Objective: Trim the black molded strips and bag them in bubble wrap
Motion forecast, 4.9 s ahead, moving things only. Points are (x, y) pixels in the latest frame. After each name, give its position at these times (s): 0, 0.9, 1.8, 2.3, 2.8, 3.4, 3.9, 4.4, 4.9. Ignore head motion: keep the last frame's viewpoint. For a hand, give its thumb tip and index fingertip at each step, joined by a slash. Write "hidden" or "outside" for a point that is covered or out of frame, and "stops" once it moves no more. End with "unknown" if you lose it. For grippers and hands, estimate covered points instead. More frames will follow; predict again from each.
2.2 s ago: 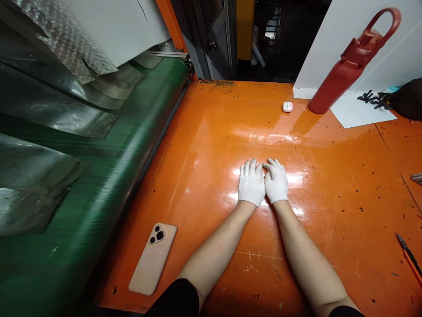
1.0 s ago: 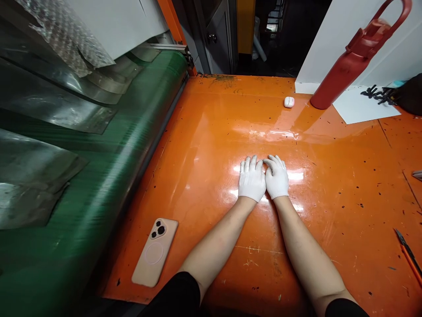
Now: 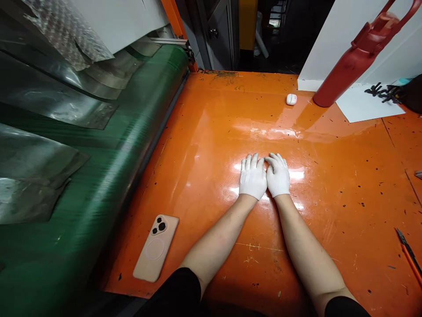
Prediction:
left hand: (264, 168)/(262, 159) (264, 169)/(262, 159) (263, 169)/(262, 160) (263, 168)/(262, 160) (265, 174)/(264, 163) (268, 176)/(267, 167) stops
right hand: (272, 166)/(263, 159) (271, 167)/(263, 160) (271, 167)/(263, 160) (271, 168)/(263, 160) (268, 172)/(263, 162) (271, 176)/(267, 166) (273, 177)/(269, 165) stops

